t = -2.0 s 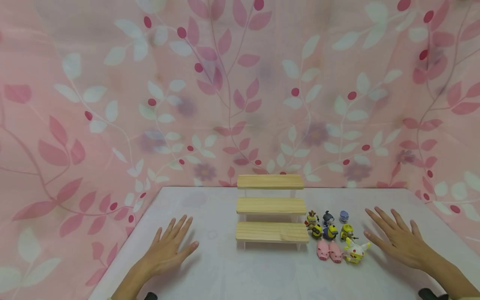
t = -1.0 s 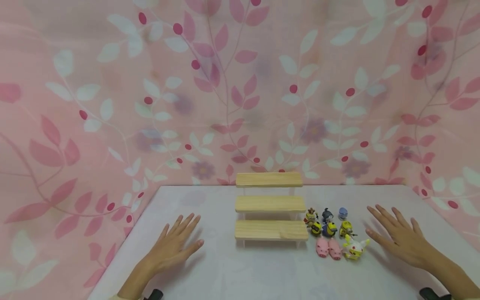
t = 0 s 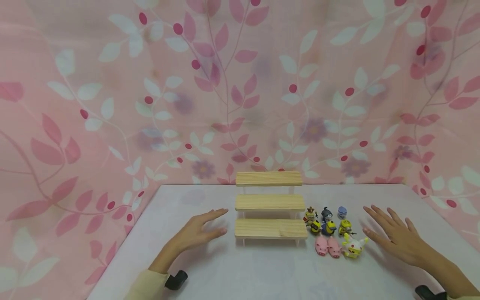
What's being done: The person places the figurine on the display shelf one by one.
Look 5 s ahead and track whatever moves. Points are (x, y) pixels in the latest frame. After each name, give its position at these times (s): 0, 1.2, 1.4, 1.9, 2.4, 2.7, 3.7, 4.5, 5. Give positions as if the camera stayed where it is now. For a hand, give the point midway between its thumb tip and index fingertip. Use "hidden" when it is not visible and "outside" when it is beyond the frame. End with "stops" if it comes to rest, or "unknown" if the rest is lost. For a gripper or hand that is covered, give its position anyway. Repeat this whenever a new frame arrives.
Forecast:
white and yellow long-eared figurine: (353, 247) (353, 247) (353, 247) (353, 247) (353, 247) (353, 247) (353, 246) (355, 243) (339, 232)
left hand: (224, 222) (236, 228) stops
right hand: (365, 219) (365, 220) (366, 221) (360, 233) (357, 245) (355, 250) (355, 251) (357, 247) (340, 237)

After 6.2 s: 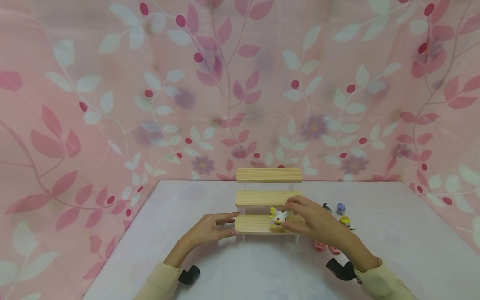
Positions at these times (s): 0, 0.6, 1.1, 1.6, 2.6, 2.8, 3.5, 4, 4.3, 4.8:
white and yellow long-eared figurine: (280, 218) (260, 215) (250, 216) (247, 217) stops
right hand: (280, 220) (262, 217) (250, 217) (246, 218) (255, 213) (262, 214) (284, 220) (299, 226) (307, 230) (321, 234)

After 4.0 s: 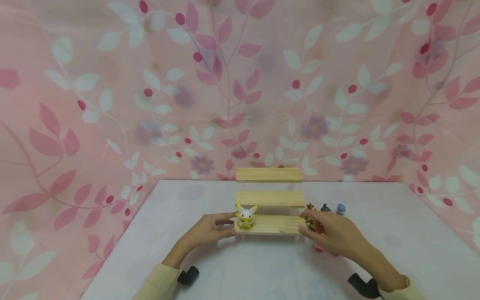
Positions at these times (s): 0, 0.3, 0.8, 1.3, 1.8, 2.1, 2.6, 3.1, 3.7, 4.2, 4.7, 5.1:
pink pig figurine: (334, 244) (334, 244) (334, 244) (334, 244) (334, 244) (334, 244) (332, 243) (336, 243) (334, 239) (323, 230) (306, 221) (293, 218)
right hand: (299, 227) (307, 230) (321, 234) (328, 241) (331, 245) (332, 247) (333, 250) (336, 249) (331, 243) (321, 236) (305, 226) (292, 224)

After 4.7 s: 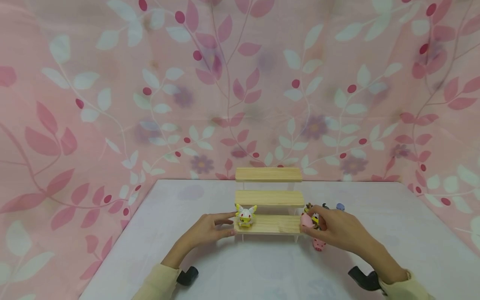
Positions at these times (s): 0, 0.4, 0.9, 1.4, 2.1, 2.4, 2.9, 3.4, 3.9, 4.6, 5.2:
pink pig figurine: (307, 221) (294, 218) (280, 217) (273, 218) stops
right hand: (305, 226) (292, 224) (277, 223) (269, 224) (268, 223) (271, 224) (277, 224) (287, 227) (297, 231) (309, 234) (315, 240)

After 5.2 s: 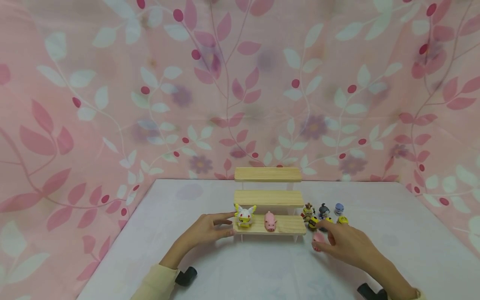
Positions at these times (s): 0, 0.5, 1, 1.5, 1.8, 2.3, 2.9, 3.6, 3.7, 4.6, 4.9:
pink pig figurine: (318, 240) (318, 240) (319, 241) (318, 241) (319, 241) (320, 240) (323, 239) (314, 231) (311, 229) (295, 223) (294, 222)
right hand: (314, 240) (315, 242) (318, 244) (318, 246) (317, 246) (320, 246) (322, 245) (313, 237) (310, 234) (294, 228) (292, 227)

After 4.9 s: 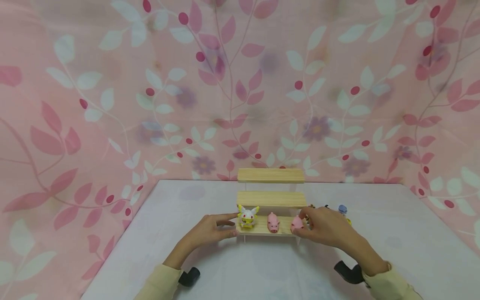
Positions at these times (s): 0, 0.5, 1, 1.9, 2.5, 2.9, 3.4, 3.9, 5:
yellow and black figurine: (316, 224) (316, 224) (316, 224) (316, 224) (316, 224) (317, 224) (317, 223) (320, 220) (310, 210)
right hand: (295, 228) (295, 225) (302, 226) (313, 226) (314, 225) (316, 226) (317, 226) (319, 225) (309, 211)

